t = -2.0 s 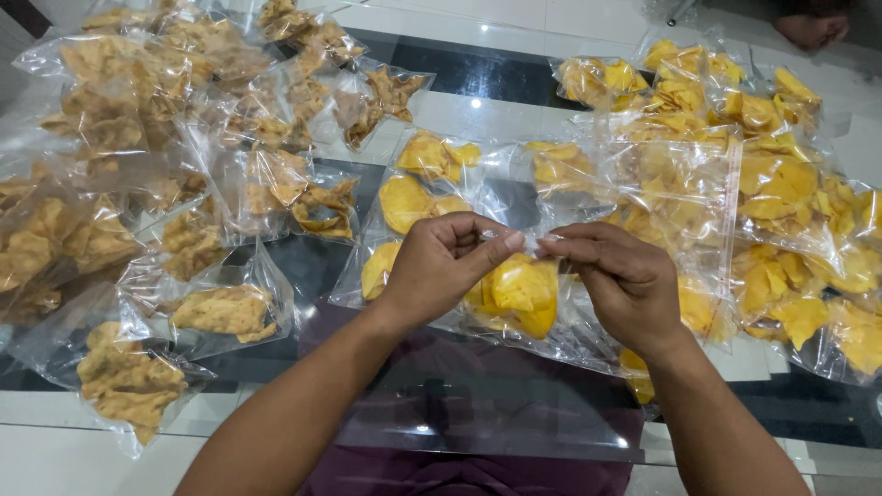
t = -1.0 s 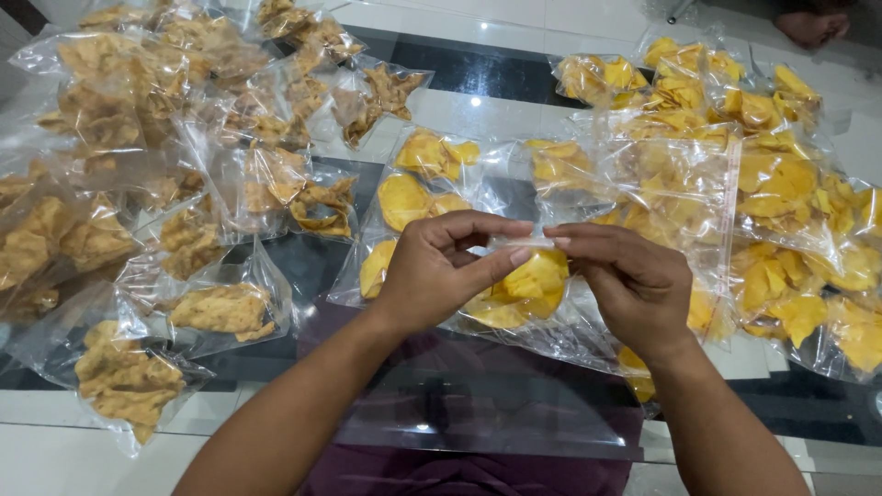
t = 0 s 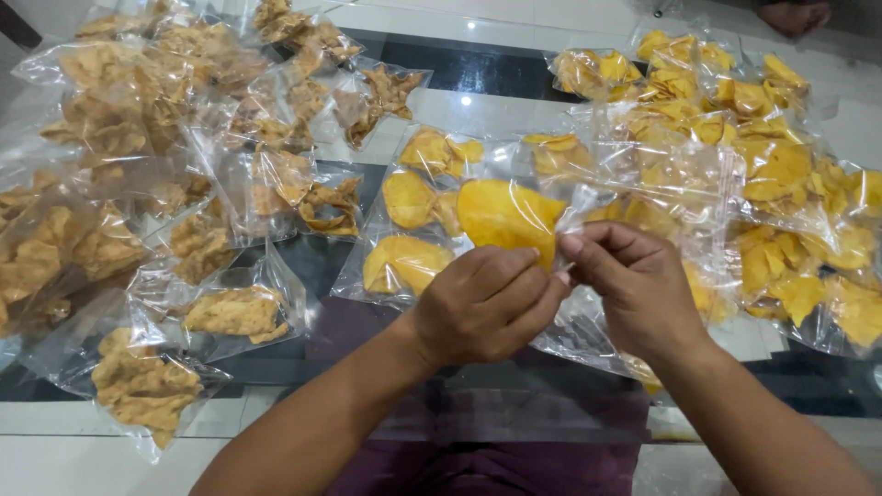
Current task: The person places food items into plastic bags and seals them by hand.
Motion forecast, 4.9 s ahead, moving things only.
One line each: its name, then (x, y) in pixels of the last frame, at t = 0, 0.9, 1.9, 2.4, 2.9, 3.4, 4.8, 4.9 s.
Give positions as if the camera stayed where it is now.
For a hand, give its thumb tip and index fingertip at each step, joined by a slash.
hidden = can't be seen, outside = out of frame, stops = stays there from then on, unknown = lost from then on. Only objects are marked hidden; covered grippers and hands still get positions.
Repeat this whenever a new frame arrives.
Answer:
small clear packet of yellow chips: (513, 225) (758, 272) (580, 249) (500, 216) (508, 224) (516, 216) stops
small clear packet of yellow chips: (638, 369) (638, 369) (638, 369) (638, 369) (638, 369) (638, 369) (705, 421) (740, 455)
large clear zip bag holding chip packets: (537, 245) (525, 254) (517, 244) (515, 242) (518, 245) (524, 245) (526, 241) (526, 238)
left hand: (565, 283)/(566, 285) (553, 292)/(536, 218) (584, 361)/(578, 257) (565, 309)/(551, 221) (536, 287)/(524, 210) (540, 291)/(524, 221) (536, 281)/(508, 214) (536, 280)/(508, 213)
right hand: (574, 241)/(568, 244) (818, 289)/(816, 287) (638, 259)/(640, 253) (567, 229)/(565, 238) (557, 227)/(558, 250) (619, 262)/(609, 241) (715, 426)/(719, 376) (754, 452)/(742, 401)

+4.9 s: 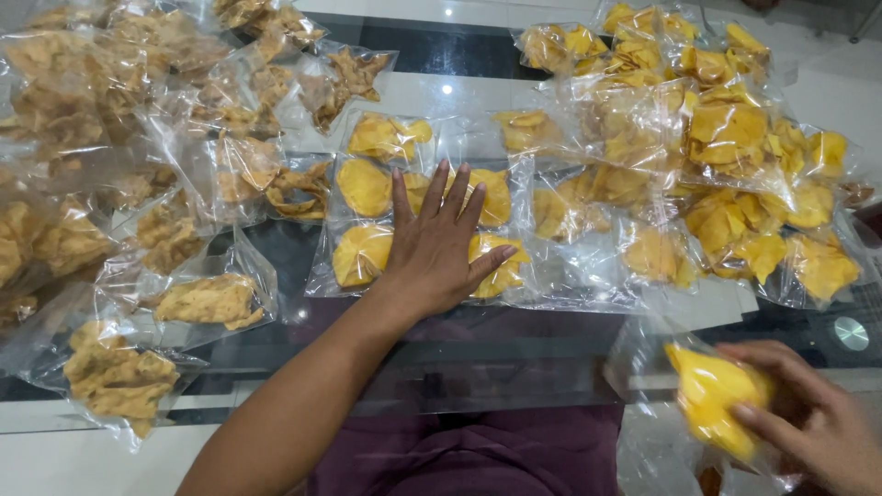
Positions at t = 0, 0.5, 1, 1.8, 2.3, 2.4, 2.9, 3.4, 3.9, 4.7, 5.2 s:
small clear packet of yellow chips: (710, 397) (661, 216) (490, 244) (496, 262) (498, 264) (497, 265) (499, 260) (498, 263) (505, 259) stops
left hand: (513, 248)/(483, 185) (522, 259)/(493, 163) (467, 177)/(476, 166) (506, 220)/(501, 201) (500, 214)/(500, 198) (499, 210)/(498, 195) (493, 204)/(506, 189) (485, 194)/(495, 179) (474, 191)/(488, 170) (486, 197)/(481, 181) (477, 200)/(491, 184)
right hand: (730, 401)/(718, 355) (685, 237)/(692, 180) (501, 240)/(508, 184) (512, 224)/(515, 214) (512, 216)/(514, 206) (514, 215)/(516, 205) (531, 204)/(527, 187) (539, 198)/(527, 180) (548, 196)/(537, 175) (544, 210)/(532, 195) (542, 204)/(536, 186)

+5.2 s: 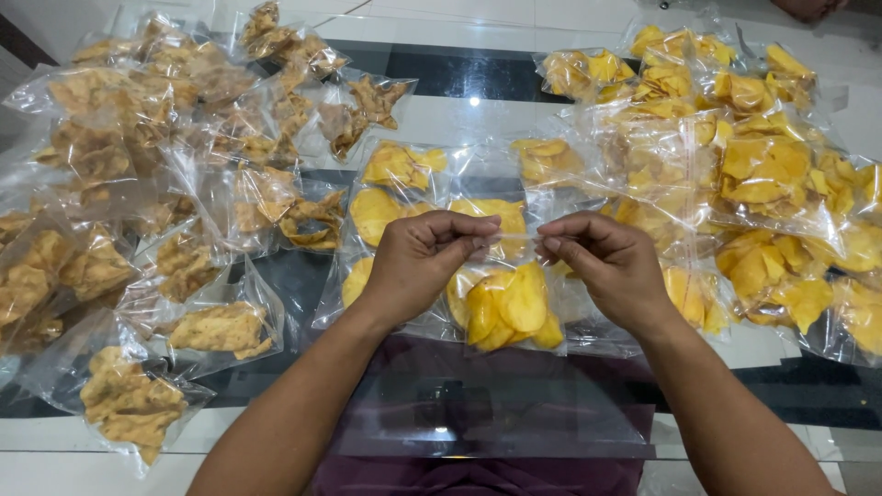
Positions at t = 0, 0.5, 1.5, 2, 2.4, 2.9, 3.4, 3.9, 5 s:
small clear packet of yellow chips: (510, 300) (515, 295) (504, 285) (506, 281) (518, 280) (526, 276) (494, 220) (522, 200) (705, 275)
left hand: (482, 239)/(497, 223) (473, 235)/(492, 221) (486, 239)/(479, 200) (476, 236)/(484, 219) (475, 235)/(487, 220) (499, 255)/(496, 244) (512, 264)/(516, 269) (553, 295)/(551, 273) (529, 301)/(509, 232)
right hand: (551, 244)/(545, 225) (560, 233)/(552, 224) (545, 246)/(541, 211) (548, 245)/(538, 226) (552, 244)/(538, 236) (557, 239)/(552, 216) (548, 252)/(532, 251) (573, 225)/(568, 233) (767, 290)/(756, 284)

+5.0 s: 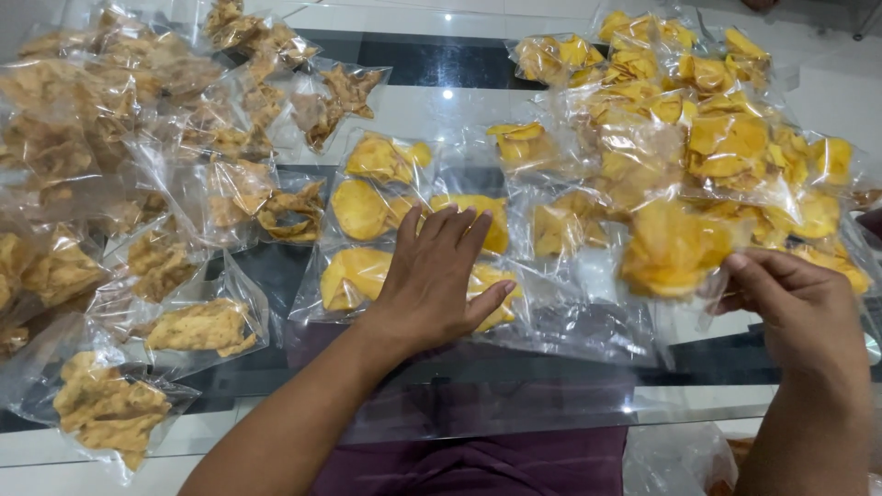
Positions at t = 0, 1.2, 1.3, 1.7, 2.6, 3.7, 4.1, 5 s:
small clear packet of yellow chips: (675, 251) (508, 223) (503, 220) (491, 217) (475, 206) (502, 290) stops
large clear zip bag holding chip packets: (496, 241) (496, 267) (494, 267) (484, 275) (481, 279) (472, 283) (486, 289) (469, 299)
left hand: (510, 285)/(487, 219) (541, 313)/(510, 208) (540, 313)/(511, 208) (540, 315)/(514, 211) (537, 318)/(513, 218) (512, 333)/(507, 220) (501, 360)/(522, 243) (459, 427)/(458, 422)
right hand: (732, 262)/(722, 258) (555, 224)/(556, 245) (553, 218)/(552, 240) (536, 214)/(536, 237) (510, 296)/(496, 241) (606, 326)/(596, 263) (668, 248)/(674, 240) (594, 251)/(577, 241)

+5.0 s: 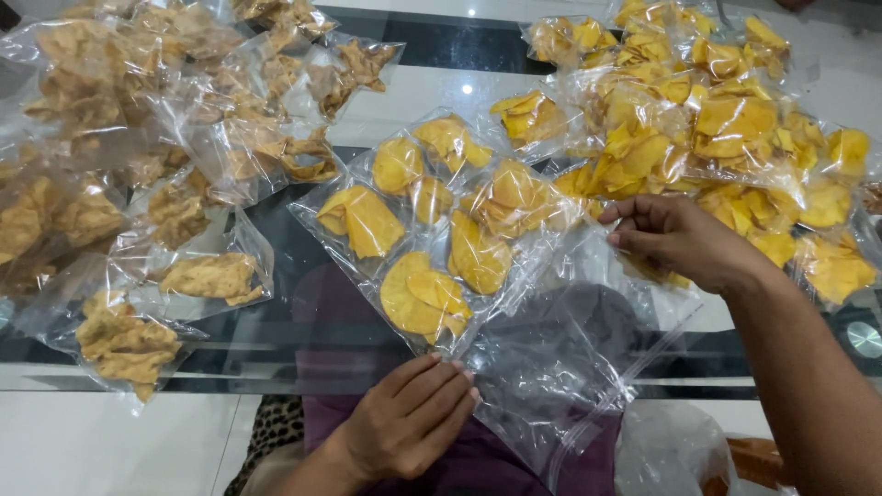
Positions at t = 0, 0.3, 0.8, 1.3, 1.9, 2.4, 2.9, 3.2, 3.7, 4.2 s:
large clear zip bag holding chip packets: (489, 278) (494, 284) (471, 297) (470, 291) (451, 269) (451, 272) (452, 273) (454, 276) (457, 277) (463, 207)
left hand: (475, 398)/(475, 393) (461, 414)/(463, 400) (418, 426)/(409, 402) (375, 406)/(379, 391) (362, 356)/(367, 374) (366, 352)/(312, 308) (426, 405)/(416, 286) (363, 363)/(391, 286) (345, 348)/(385, 288) (338, 235)/(317, 284)
right hand: (617, 239)/(600, 228) (621, 238)/(624, 258) (633, 285)/(607, 270) (613, 296)/(603, 284) (586, 271)/(584, 278) (576, 278)/(580, 249) (576, 282)/(574, 250) (583, 291)/(553, 246) (593, 276)/(547, 263) (620, 164)/(615, 207)

